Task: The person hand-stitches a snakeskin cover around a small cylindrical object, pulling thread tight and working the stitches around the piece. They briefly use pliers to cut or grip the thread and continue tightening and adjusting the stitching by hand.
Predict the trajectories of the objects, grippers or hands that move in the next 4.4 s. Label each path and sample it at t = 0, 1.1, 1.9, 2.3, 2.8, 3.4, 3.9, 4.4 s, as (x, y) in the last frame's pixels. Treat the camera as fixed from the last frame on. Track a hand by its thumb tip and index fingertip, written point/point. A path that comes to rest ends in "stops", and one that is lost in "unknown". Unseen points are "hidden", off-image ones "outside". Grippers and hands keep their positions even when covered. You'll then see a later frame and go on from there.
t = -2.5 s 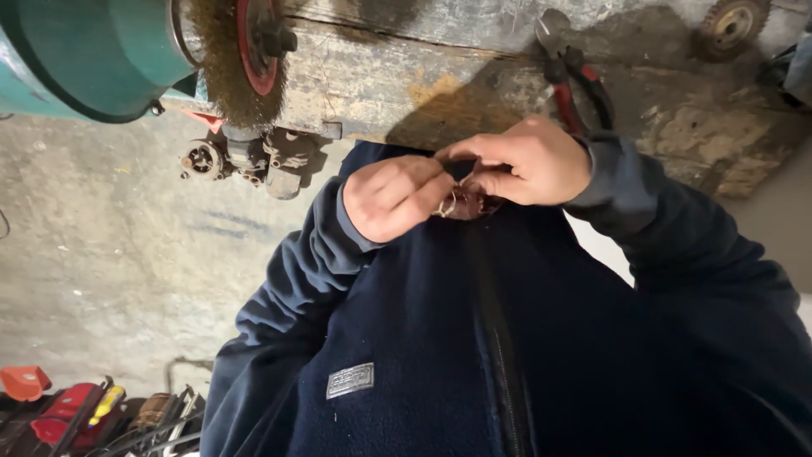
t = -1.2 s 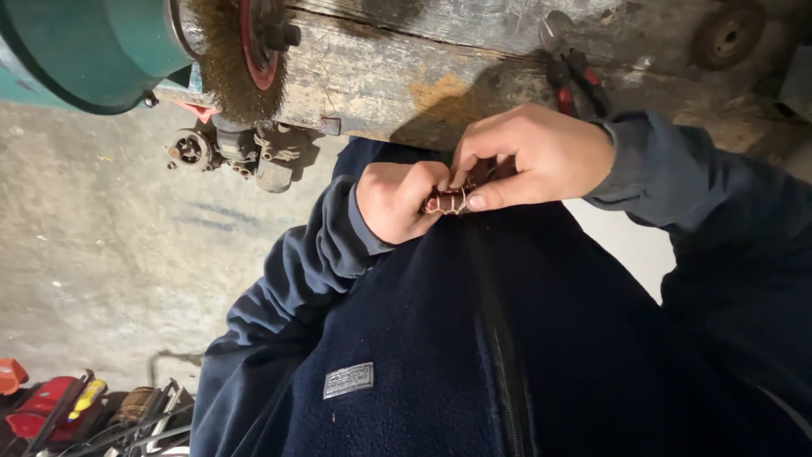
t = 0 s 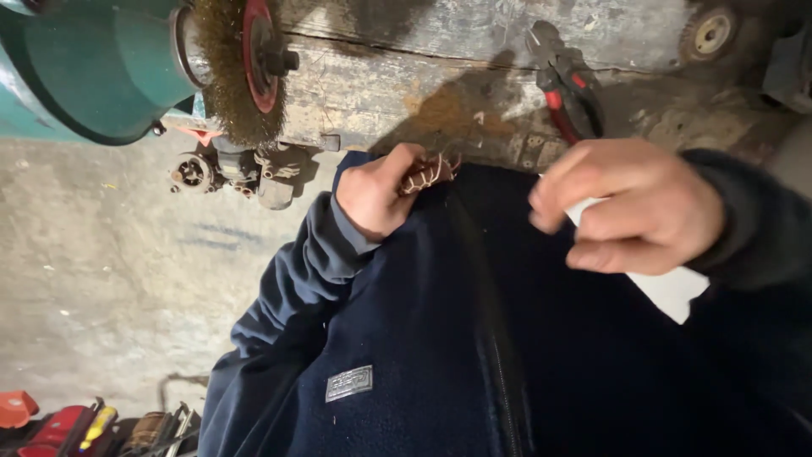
copper wire coil with white lacing: (426, 174) (436, 182) (432, 181) (439, 167) (448, 157) (442, 173) (422, 168) (421, 176)
white thread: (443, 166) (459, 177) (448, 183) (450, 177) (470, 155) (467, 175) (482, 171) (463, 181)
left hand: (418, 180)/(425, 155) (445, 195)/(439, 167) (446, 197)/(446, 164) (445, 184)/(450, 147) (457, 163)/(451, 118) (464, 174)/(439, 145) (441, 171)/(418, 147) (440, 183)/(416, 157)
right hand: (571, 255)/(605, 240) (472, 187)/(471, 179) (453, 198)/(454, 179) (459, 188)/(467, 167) (480, 147)/(477, 134) (479, 176)/(487, 169) (632, 167)/(616, 175) (463, 184)/(478, 174)

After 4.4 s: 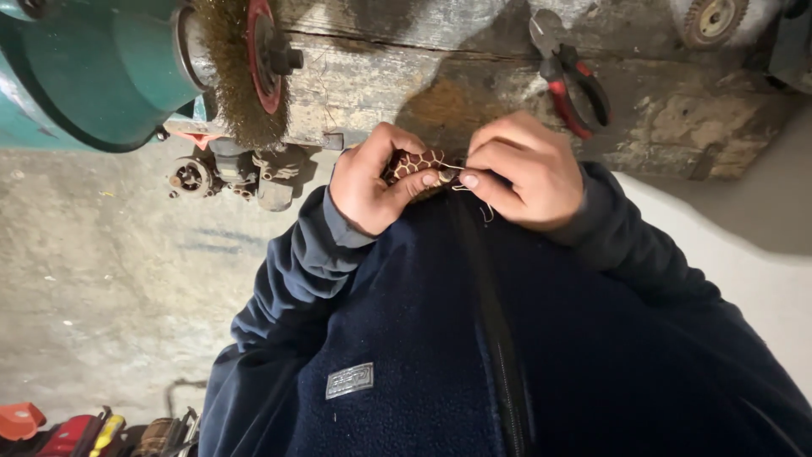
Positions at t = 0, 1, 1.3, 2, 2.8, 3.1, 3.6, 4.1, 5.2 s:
copper wire coil with white lacing: (419, 173) (422, 173) (422, 176) (427, 168) (433, 167) (433, 167) (434, 170) (431, 174) (442, 175)
white thread: (462, 176) (454, 198) (453, 189) (453, 184) (455, 175) (457, 173) (462, 185) (458, 191) (471, 187)
left hand: (439, 179)/(413, 154) (443, 186)/(425, 161) (441, 187)/(428, 163) (446, 177)/(435, 154) (443, 169)/(436, 145) (444, 169)/(436, 145) (446, 173)/(441, 154) (449, 179)/(444, 158) (457, 183)/(439, 148)
right hand: (462, 180)/(477, 170) (452, 195)/(462, 167) (455, 177)/(460, 162) (460, 180)/(472, 166) (463, 165)/(465, 155) (459, 161)/(463, 153) (466, 174)/(462, 163) (452, 185)/(466, 169) (475, 181)/(486, 163)

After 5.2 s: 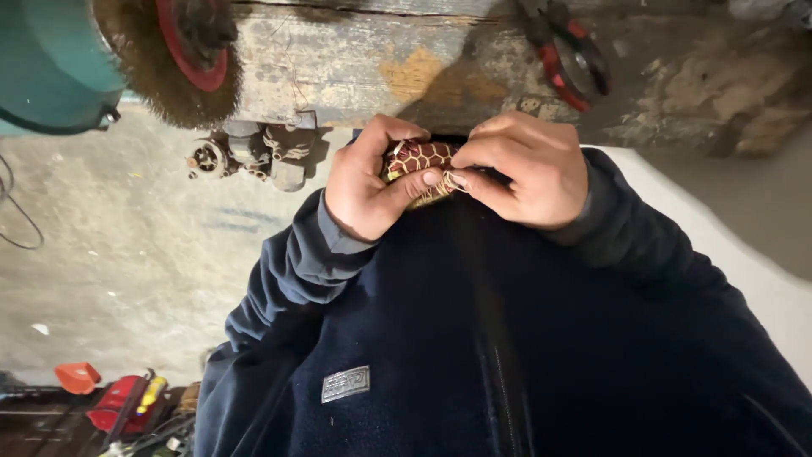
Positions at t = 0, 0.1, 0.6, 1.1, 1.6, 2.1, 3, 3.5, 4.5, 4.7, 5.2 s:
copper wire coil with white lacing: (421, 169) (418, 173) (419, 176) (429, 174) (431, 180) (429, 180) (425, 185) (418, 200) (425, 193) stops
white thread: (452, 182) (448, 184) (443, 182) (454, 183) (466, 181) (462, 174) (455, 184) (451, 193) (475, 186) (466, 188) (459, 189)
left hand: (439, 176)/(418, 139) (438, 176)/(415, 143) (435, 170)/(415, 145) (437, 170)/(421, 146) (437, 181)/(419, 153) (439, 186)/(418, 157) (432, 182)/(434, 151) (425, 180)/(436, 174) stops
right hand: (457, 174)/(465, 156) (451, 174)/(459, 158) (439, 175)/(453, 153) (448, 174)/(473, 164) (472, 167)/(475, 158) (469, 162)/(473, 154) (556, 194)/(542, 216) (515, 230)/(515, 234) (464, 195)/(465, 181) (464, 193)/(469, 182) (465, 186)/(469, 173)

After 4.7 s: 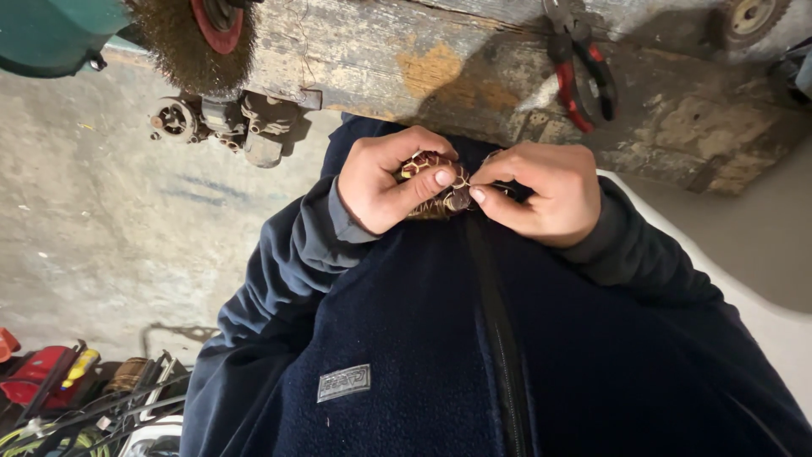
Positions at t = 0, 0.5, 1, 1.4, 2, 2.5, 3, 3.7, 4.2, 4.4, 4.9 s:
red and black cutting pliers: (576, 58) (576, 58) (576, 58) (576, 58) (576, 58) (576, 58) (576, 58) (576, 58) (576, 58) (569, 68) (668, 90)
white thread: (477, 185) (470, 185) (480, 181) (480, 184) (448, 174) (466, 178) (466, 189) (473, 176) (482, 186) (474, 195) (477, 210)
left hand: (449, 177)/(448, 160) (448, 176)/(447, 164) (448, 172)/(445, 160) (449, 170)/(446, 159) (435, 162)/(445, 157) (437, 165)/(439, 152) (447, 177)/(443, 158) (449, 175)/(444, 156) (439, 176)/(437, 158) (428, 197)/(429, 170) (435, 194)/(442, 173)
right hand: (475, 190)/(481, 180) (476, 184)/(482, 171) (454, 193)/(468, 171) (451, 191)/(473, 175) (450, 185)/(472, 178) (468, 183)/(477, 173) (466, 186)/(474, 176) (477, 185)/(483, 172) (504, 165)/(505, 155) (548, 85)/(582, 43) (590, 128)/(597, 106)

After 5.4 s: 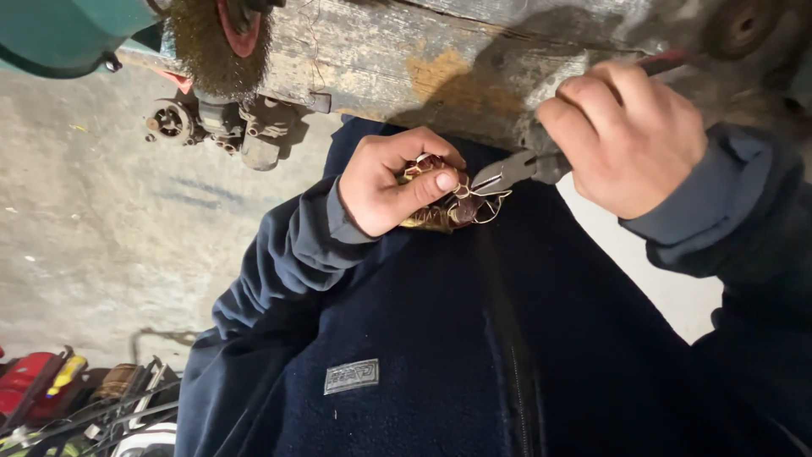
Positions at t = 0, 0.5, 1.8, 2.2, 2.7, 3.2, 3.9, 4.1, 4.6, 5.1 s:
copper wire coil with white lacing: (440, 194) (440, 196) (442, 177) (455, 194) (449, 186) (457, 185) (449, 175) (460, 175) (467, 151) (461, 155)
red and black cutting pliers: (548, 157) (541, 171) (603, 48) stops
white thread: (487, 202) (489, 205) (473, 167) (499, 193) (488, 169) (520, 171) (490, 142) (487, 137) (481, 124) (475, 112)
left hand: (455, 180)/(457, 169) (456, 179)/(453, 167) (450, 155)/(450, 145) (467, 171)/(471, 162) (465, 167)/(464, 157) (464, 165)/(471, 161) (446, 180)/(454, 151) (453, 174)/(458, 146) (469, 142)/(467, 119) (455, 137)/(464, 93)
right hand: (576, 120)/(549, 103) (578, 137)/(569, 119) (491, 171)/(494, 127) (527, 182)/(523, 190) (510, 177)/(511, 183) (608, 173)/(600, 190) (490, 139)/(528, 104) (447, 133)/(461, 126) (444, 148)/(450, 135) (529, 106)/(525, 85)

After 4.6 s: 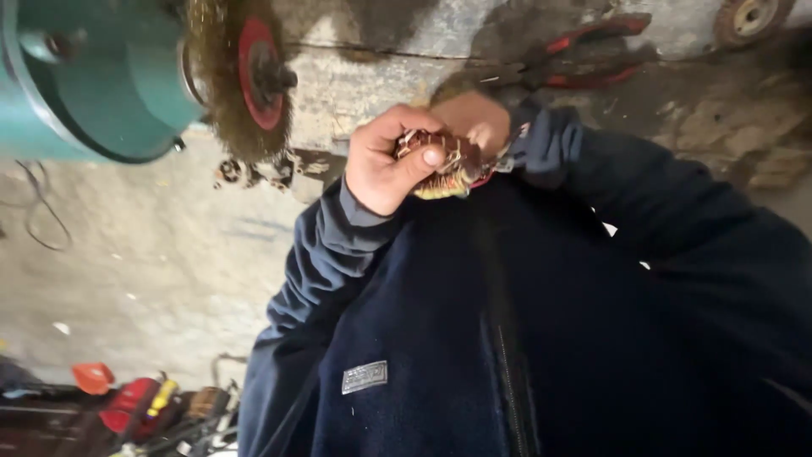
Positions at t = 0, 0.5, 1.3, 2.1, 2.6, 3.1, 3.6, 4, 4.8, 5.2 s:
copper wire coil with white lacing: (439, 163) (439, 166) (411, 110) (431, 157) (427, 133) (433, 135) (434, 135) (412, 113) (425, 122) (429, 122)
white thread: (454, 134) (447, 123) (451, 111) (458, 73) (456, 98) (459, 118) (450, 125) (448, 120) (443, 107) (440, 113)
left hand: (438, 155)/(435, 132) (428, 151)/(434, 107) (415, 132)/(393, 99) (450, 165)/(446, 129) (444, 157)/(428, 106) (446, 162)/(432, 113) (452, 165)/(434, 110) (437, 141)/(411, 93) (433, 145)/(427, 107) (431, 143)/(427, 114)
right hand: (434, 158)/(438, 145) (496, 108)/(490, 89) (487, 125)/(486, 137) outside/(465, 34) (459, 141)/(462, 118) (467, 145)/(468, 125) (461, 120)/(469, 112) (462, 126)/(468, 119) (462, 139)/(468, 115) (451, 118)/(451, 112)

